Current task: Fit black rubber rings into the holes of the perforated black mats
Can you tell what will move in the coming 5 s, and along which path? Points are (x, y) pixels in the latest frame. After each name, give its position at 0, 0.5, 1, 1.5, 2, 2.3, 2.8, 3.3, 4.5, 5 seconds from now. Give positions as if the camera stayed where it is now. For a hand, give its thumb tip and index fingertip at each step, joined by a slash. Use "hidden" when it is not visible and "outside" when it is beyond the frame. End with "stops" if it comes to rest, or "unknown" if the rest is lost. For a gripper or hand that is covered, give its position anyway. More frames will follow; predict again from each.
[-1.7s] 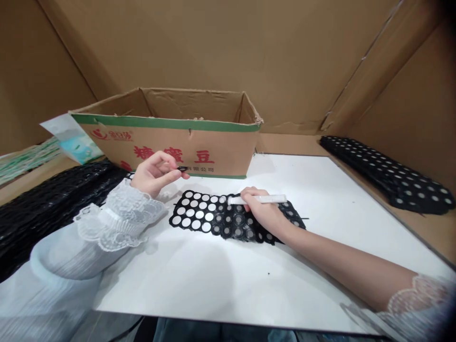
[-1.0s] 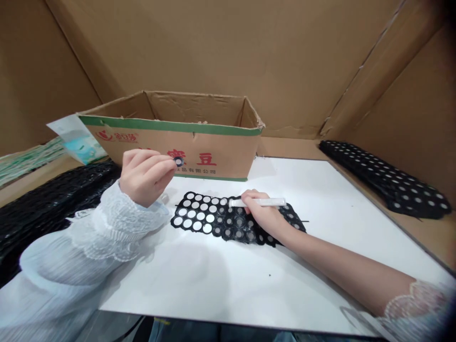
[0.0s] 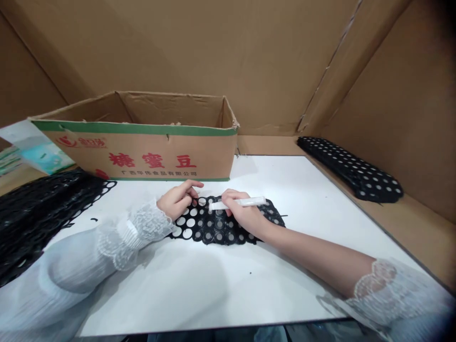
white pen-shaped tool: (238, 203) (236, 204) (230, 211) (236, 199) (232, 203) (233, 207) (233, 201) (233, 205) (233, 207) (229, 208)
left hand: (190, 197)/(202, 186) (193, 205)/(196, 207) (199, 215)/(196, 220) (193, 200)/(189, 209) (195, 202)/(193, 211) (200, 208)/(198, 216) (191, 198)/(193, 203) (198, 208)/(198, 214) unknown
right hand: (226, 198)/(232, 213) (222, 199)/(229, 216) (214, 206)/(222, 219) (222, 194)/(229, 211) (218, 195)/(222, 215) (215, 198)/(219, 217) (218, 193)/(217, 213) (215, 196)/(216, 215) (214, 201)/(220, 211) (212, 202)/(221, 210)

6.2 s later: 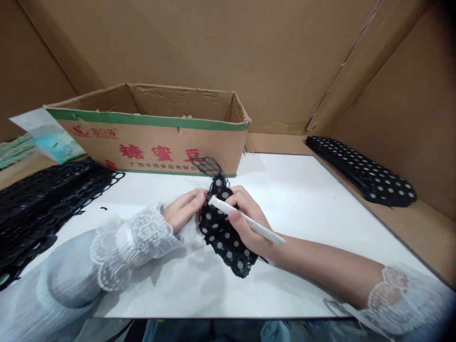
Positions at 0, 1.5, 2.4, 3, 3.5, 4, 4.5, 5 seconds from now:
white pen-shaped tool: (247, 219) (243, 213) (250, 215) (244, 214) (244, 211) (250, 207) (246, 209) (239, 208)
perforated black mat: (221, 217) (214, 220) (213, 219) (214, 219) (216, 218) (213, 211) (214, 219) (217, 222)
right hand: (233, 209)/(229, 215) (222, 199)/(228, 210) (233, 199)/(231, 211) (225, 200)/(229, 211) (223, 194)/(228, 207) (233, 192)/(237, 206) (227, 197)/(231, 207) (222, 195)/(227, 206)

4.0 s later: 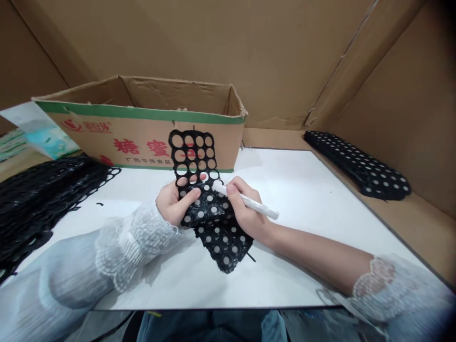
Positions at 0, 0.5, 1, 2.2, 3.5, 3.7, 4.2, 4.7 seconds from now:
white pen-shaped tool: (246, 200) (242, 203) (236, 201) (235, 206) (239, 207) (237, 204) (234, 209) (235, 201)
perforated black mat: (209, 205) (211, 212) (213, 216) (211, 215) stops
left hand: (202, 188)/(200, 181) (199, 191)/(198, 184) (204, 199)/(208, 188) (196, 189)/(192, 181) (193, 188)/(188, 178) (195, 189)/(191, 179) stops
right hand: (229, 186)/(233, 200) (223, 191)/(227, 201) (219, 189)/(224, 200) (217, 197)/(218, 202) (224, 194)/(224, 201) (222, 192)/(221, 200) (221, 192)/(220, 202) (221, 185)/(222, 197)

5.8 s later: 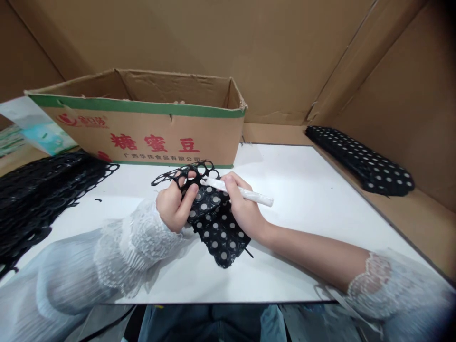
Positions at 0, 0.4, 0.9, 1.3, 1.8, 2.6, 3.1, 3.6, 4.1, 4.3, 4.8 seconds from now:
white pen-shaped tool: (238, 191) (241, 191) (241, 192) (240, 193) (239, 196) (275, 179) (272, 175) (254, 218) (253, 205) (260, 195) (281, 188)
perforated black mat: (212, 207) (211, 208) (212, 209) (212, 208) (214, 210) (239, 186) (248, 195) (236, 200) (233, 203) (236, 199) (235, 186)
small black rubber ring: hidden hidden hidden hidden hidden (210, 171) (206, 174) (162, 65) hidden hidden hidden
left hand: (195, 186)/(194, 174) (194, 187)/(194, 174) (195, 188)/(197, 172) (197, 189)/(200, 172) (203, 195)/(204, 177) (187, 179)/(185, 188) (206, 175)/(209, 173) (153, 64)/(151, 56) (218, 209)/(222, 191) (208, 172)/(207, 175) (204, 161)/(199, 170)
right hand: (229, 175)/(224, 193) (231, 175)/(223, 192) (233, 174)/(224, 192) (229, 177)/(227, 194) (223, 179)/(223, 195) (269, 161)/(263, 165) (263, 160)/(261, 166) (238, 213)/(236, 207) (235, 200)/(234, 197) (243, 187)/(235, 189) (261, 179)/(255, 193)

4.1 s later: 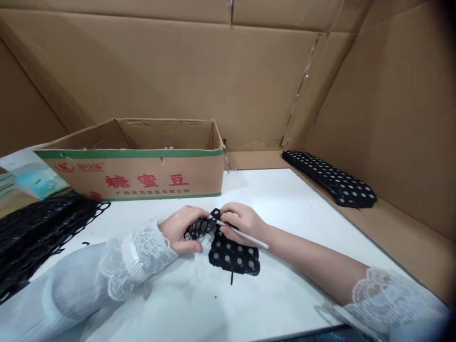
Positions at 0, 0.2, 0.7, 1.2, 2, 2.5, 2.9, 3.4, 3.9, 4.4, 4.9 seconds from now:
white pen-shaped tool: (239, 233) (244, 222) (261, 214) (304, 177) (236, 201) (235, 208) (234, 203) (231, 209) (230, 211) (223, 213) (228, 211)
perforated black mat: (221, 233) (224, 228) (223, 214) (232, 217) (231, 217) (232, 216) (229, 218) (225, 222) stops
left hand: (207, 241)/(212, 221) (197, 204)/(197, 205) (193, 193)/(189, 202) (208, 211)/(198, 213) (197, 213)/(208, 202) (206, 229)/(210, 215) (208, 230)/(202, 231) (208, 237)/(198, 238) (206, 237)/(202, 240) (205, 232)/(199, 240) (203, 244)/(196, 247)
right hand: (222, 229)/(222, 226) (228, 216)/(222, 218) (243, 207)/(240, 220) (280, 168)/(265, 187) (236, 187)/(234, 184) (232, 197)/(236, 195) (233, 192)/(237, 194) (228, 201)/(231, 197) (228, 203)/(229, 197) (222, 207)/(220, 206) (227, 202)/(229, 201)

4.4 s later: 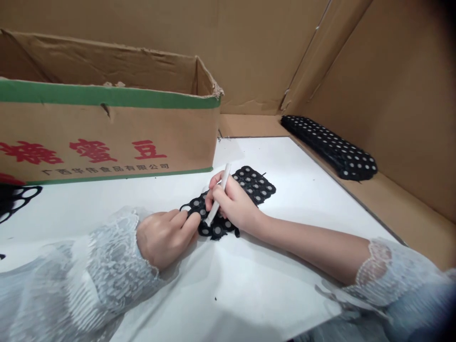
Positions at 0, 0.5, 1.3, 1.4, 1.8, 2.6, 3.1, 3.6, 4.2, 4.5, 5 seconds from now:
white pen-shaped tool: (218, 195) (224, 191) (222, 196) (221, 196) (220, 198) (231, 209) (246, 236) (244, 234) (239, 256) (241, 249) (241, 228)
perforated black mat: (220, 204) (221, 207) (220, 206) (219, 206) (220, 207) (215, 214) (217, 210) stops
left hand: (195, 222)/(187, 230) (193, 237)/(184, 240) (190, 230)/(182, 239) (190, 227)/(183, 237) (190, 215)/(182, 228) (193, 238)/(176, 236) (188, 238)/(195, 230) (188, 236)/(194, 230) (189, 235)/(191, 229) (188, 236)/(192, 228) (185, 236)/(191, 229)
right hand: (216, 187)/(213, 186) (222, 180)/(225, 179) (219, 188)/(220, 182) (218, 190)/(219, 184) (216, 193)/(218, 189) (212, 213)/(230, 211) (225, 243)/(237, 239) (227, 237)/(238, 238) (214, 255)/(216, 249) (222, 250)/(224, 244) (224, 227)/(237, 238)

